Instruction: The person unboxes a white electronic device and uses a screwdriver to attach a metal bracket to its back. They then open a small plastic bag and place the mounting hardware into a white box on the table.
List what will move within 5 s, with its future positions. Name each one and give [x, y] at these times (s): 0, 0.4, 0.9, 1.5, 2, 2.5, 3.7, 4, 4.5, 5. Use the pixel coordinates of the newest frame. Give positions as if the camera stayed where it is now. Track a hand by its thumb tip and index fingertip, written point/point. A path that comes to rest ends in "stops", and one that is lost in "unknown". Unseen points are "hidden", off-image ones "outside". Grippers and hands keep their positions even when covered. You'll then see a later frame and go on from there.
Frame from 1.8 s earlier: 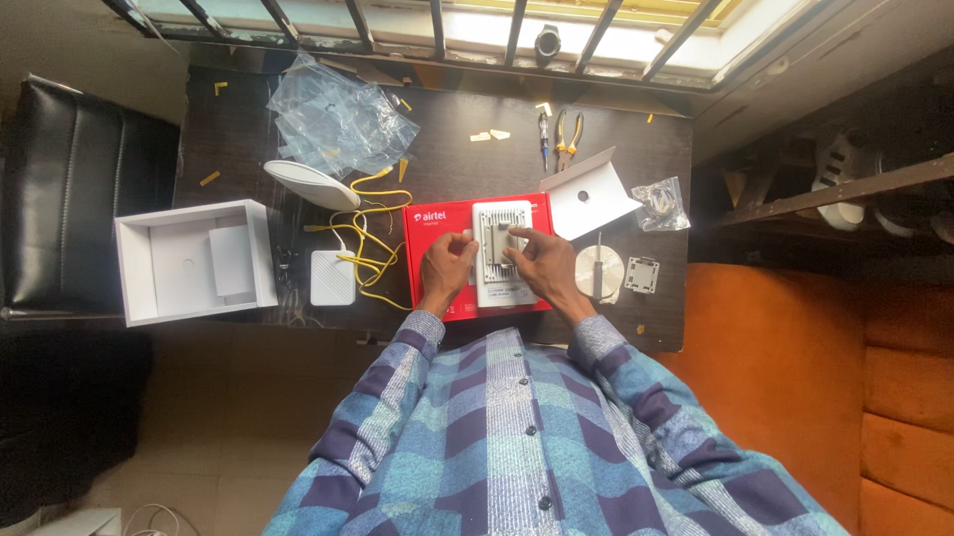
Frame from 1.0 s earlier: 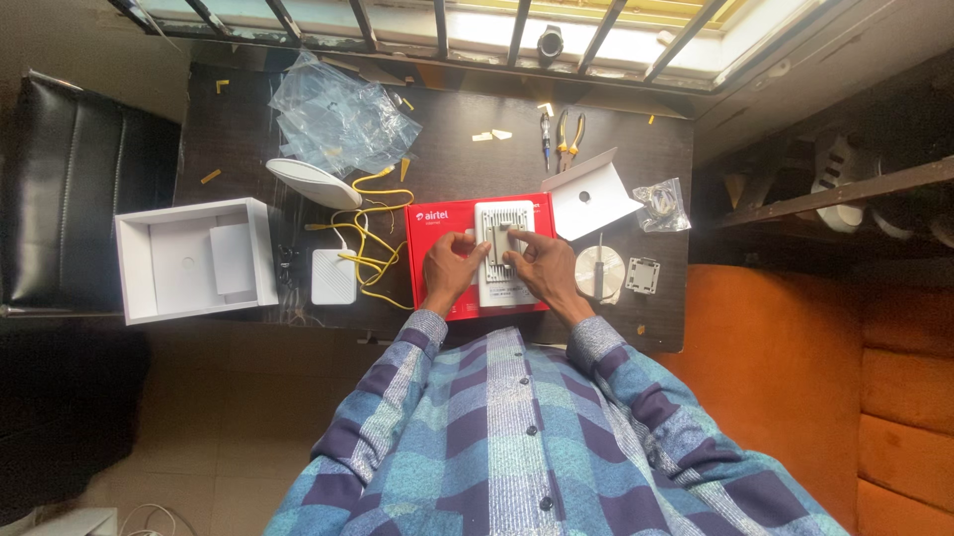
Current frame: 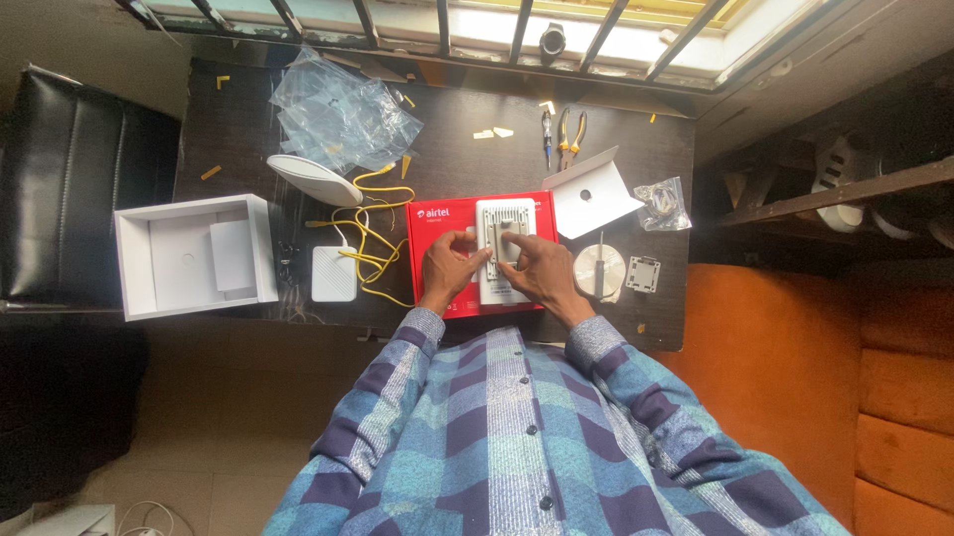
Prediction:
left hand: [489, 252]/[471, 240] [486, 251]/[470, 239] [483, 246]/[469, 240] [489, 251]/[470, 242] [488, 251]/[470, 242] [489, 251]/[470, 241] [473, 240]/[471, 243] [471, 238]/[469, 245] [471, 239]/[468, 258] [534, 222]/[528, 217]
right hand: [499, 266]/[506, 236] [499, 266]/[509, 235] [504, 261]/[513, 265] [501, 262]/[512, 266] [501, 262]/[512, 266] [502, 263]/[512, 265] [543, 248]/[544, 249] [550, 248]/[550, 250] [558, 245]/[559, 259] [643, 238]/[645, 240]

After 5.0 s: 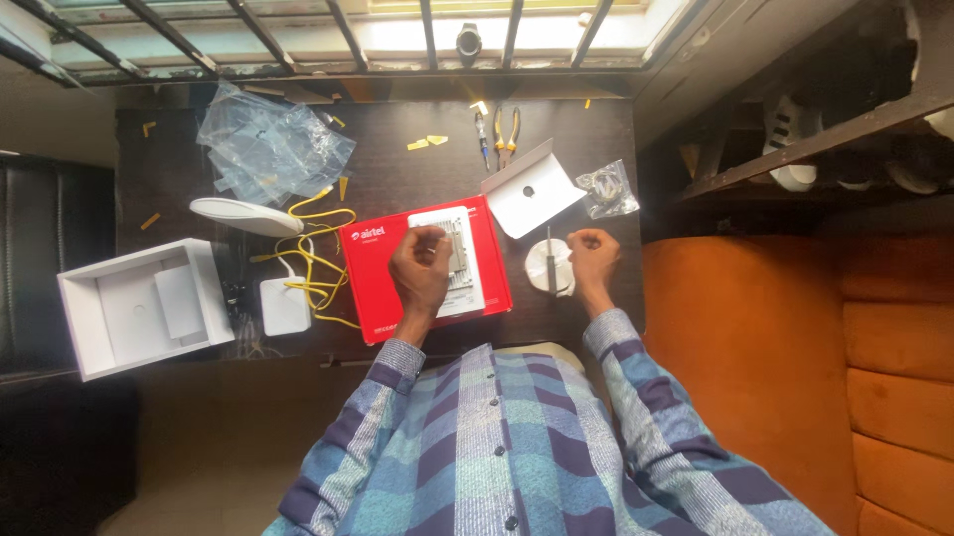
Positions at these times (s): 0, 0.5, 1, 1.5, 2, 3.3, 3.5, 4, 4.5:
small clear plastic bag of hardware: [607, 191] [608, 185] [605, 201] [465, 275] [410, 267] [364, 284] [370, 280] [373, 272] [371, 284]
left hand: [444, 239]/[438, 235] [518, 266]/[514, 263] [533, 255]/[527, 249] [441, 260]/[451, 249] [350, 277]/[357, 269] [356, 269]/[367, 280] [360, 269]/[371, 277] [371, 276]/[363, 282] [337, 282]/[334, 291]
right hand: [572, 233]/[576, 234] [629, 196]/[630, 203] [627, 197]/[623, 199] [494, 263]/[500, 258] [404, 269]/[403, 267] [361, 283]/[368, 285] [365, 282]/[372, 281] [367, 277]/[375, 282] [391, 273]/[395, 262]

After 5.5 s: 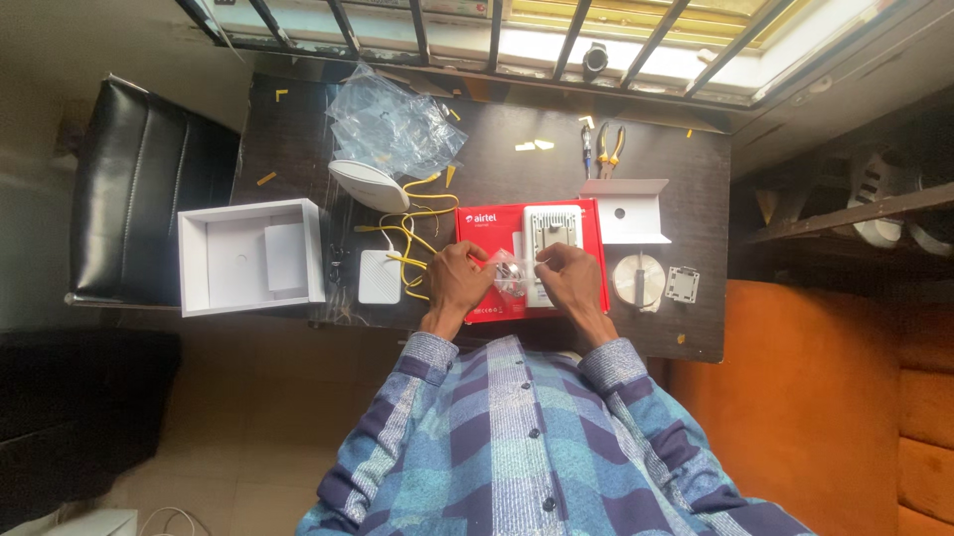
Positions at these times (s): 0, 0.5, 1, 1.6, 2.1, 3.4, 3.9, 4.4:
small clear plastic bag of hardware: [508, 274] [512, 272] [527, 249] [540, 234] [606, 242] [620, 278] [635, 281] [628, 284]
small white cardboard box with flap: [625, 211] [625, 211] [625, 211] [625, 211] [647, 232] [642, 241] stops
left hand: [494, 264]/[482, 258] [516, 259]/[507, 261] [519, 250]/[512, 249] [526, 232]/[519, 230] [584, 231]/[576, 227] [604, 259]/[595, 256] [623, 265]/[612, 260] [611, 268]/[602, 263]
right hand: [538, 264]/[541, 257] [622, 227]/[625, 225] [629, 211]/[624, 206] [639, 217]/[641, 214] [660, 243]/[661, 240] [661, 261]/[663, 256] [640, 300]/[648, 304] [615, 297]/[674, 281]

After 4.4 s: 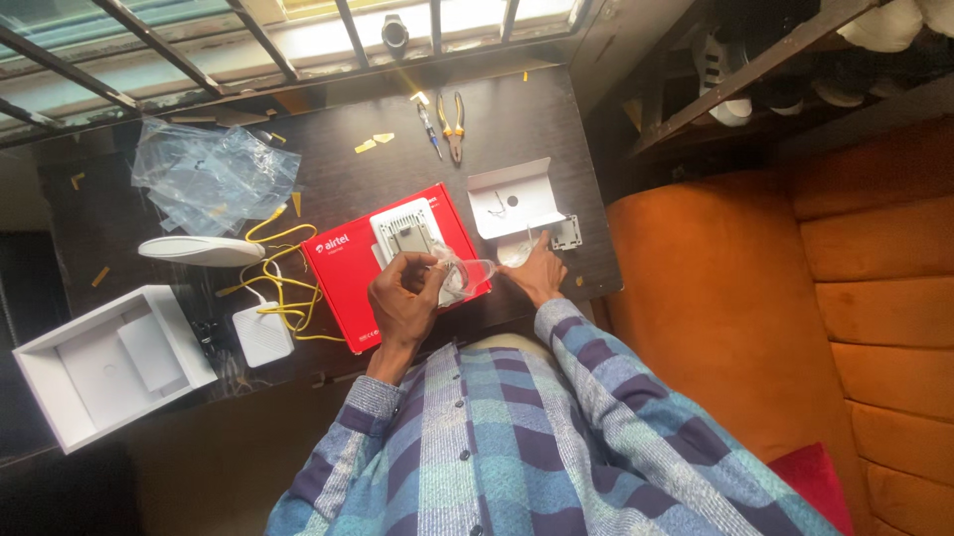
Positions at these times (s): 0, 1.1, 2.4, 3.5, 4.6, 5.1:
small clear plastic bag of hardware: [465, 274] [529, 235] [550, 231] [567, 233] [574, 238] [584, 238]
black-handled screwdriver: [531, 247] [587, 173] hidden [613, 230] [623, 201] [640, 208]
round white mounting disc: [517, 253] [573, 184] [588, 186] stops
square grey metal bracket: [565, 234] [565, 234] [565, 234] [604, 232] [614, 210] [616, 226]
small white cardboard box with flap: [513, 199] [513, 199] [537, 204] stops
left hand: [441, 265]/[433, 262] [512, 225]/[504, 222] [538, 223]/[529, 223] [553, 224]/[543, 221] [558, 235]/[549, 235] [569, 232]/[559, 233]
right hand: [498, 268]/[549, 232] [559, 204]/[603, 175] [567, 214]/[560, 189] [604, 236]/[618, 244] [614, 211]/[629, 204] [624, 209]/[638, 216]

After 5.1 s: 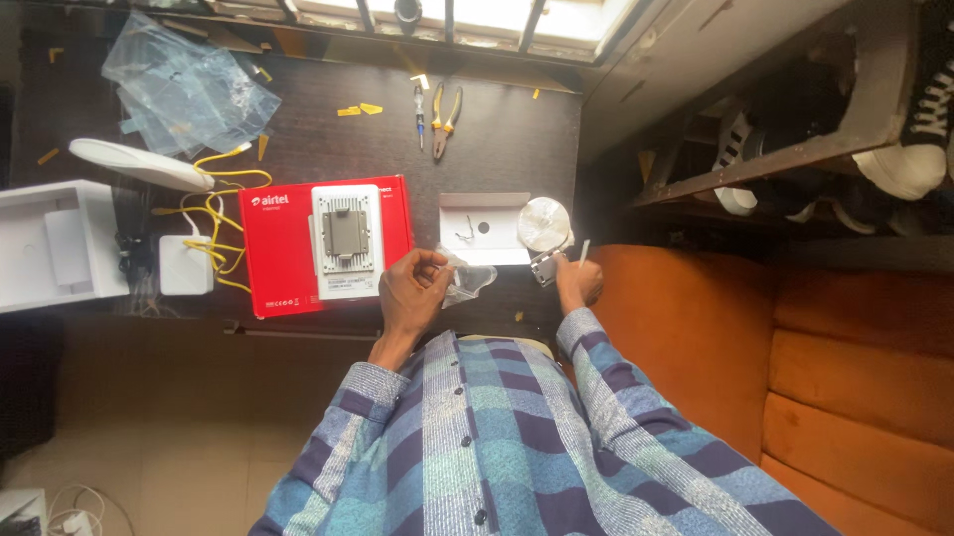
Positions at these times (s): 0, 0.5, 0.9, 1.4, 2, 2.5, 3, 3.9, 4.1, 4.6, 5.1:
small clear plastic bag of hardware: [467, 277] [486, 276] [472, 274] [443, 274] [380, 296] [346, 302] [403, 268] [460, 272] [500, 256] [521, 205] [497, 218]
black-handled screwdriver: [583, 256] [538, 259] [536, 227] [519, 250] [380, 223] [366, 244] hidden hidden hidden [394, 260] [394, 260]
square grey metal bracket: [547, 268] [545, 253] [545, 219] stops
left hand: [452, 266]/[444, 263] [469, 263]/[462, 257] [456, 264]/[450, 258] [428, 261]/[422, 256] [355, 280]/[357, 280] [322, 290]/[326, 290] [370, 260]/[372, 260] [422, 247]/[425, 244] [432, 239]/[435, 233] [459, 250]/[460, 245] [467, 258]/[465, 255]
right hand: [554, 254]/[567, 266] [535, 264]/[538, 267] [537, 235]/[540, 237] [516, 252]/[521, 239] [374, 215]/[386, 203] [359, 240]/[374, 232] [425, 235]/[412, 242] [498, 269]/[478, 254] [518, 246]/[513, 236] [504, 218]/[515, 205] [494, 222]/[499, 198]

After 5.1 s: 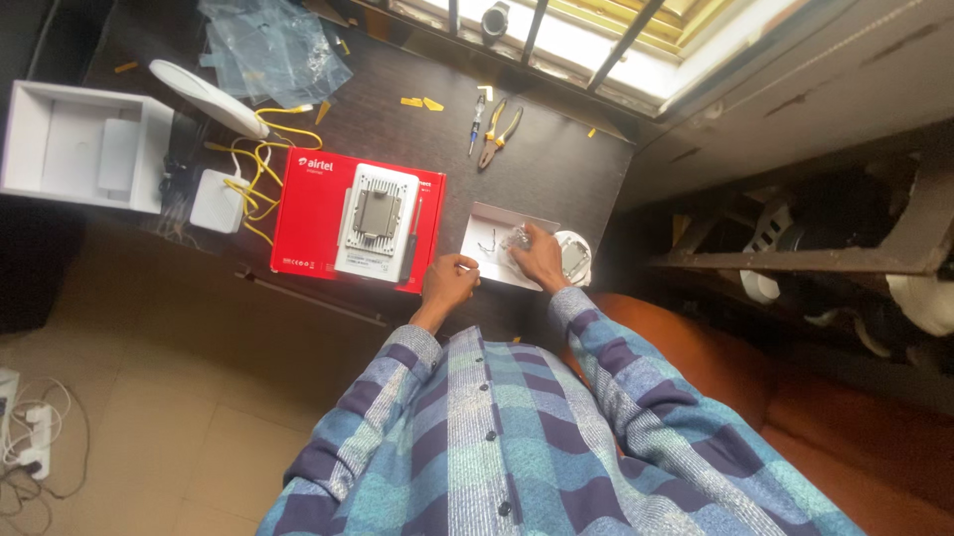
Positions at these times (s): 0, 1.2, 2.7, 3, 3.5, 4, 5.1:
small clear plastic bag of hardware: [516, 244] [532, 249] [499, 229] [506, 225] [533, 223] [525, 241] [523, 198]
left hand: [475, 272]/[474, 269] [494, 254]/[487, 247] [485, 181]/[487, 185] [487, 174]/[486, 190] [510, 227]/[513, 205] [504, 242]/[507, 217] [501, 226]/[503, 207]
right hand: [511, 248]/[524, 227] [553, 246]/[553, 239] [530, 212]/[526, 209] [548, 198]/[541, 203] [574, 196]/[568, 198] [538, 194]/[541, 194] [566, 208]/[565, 204]

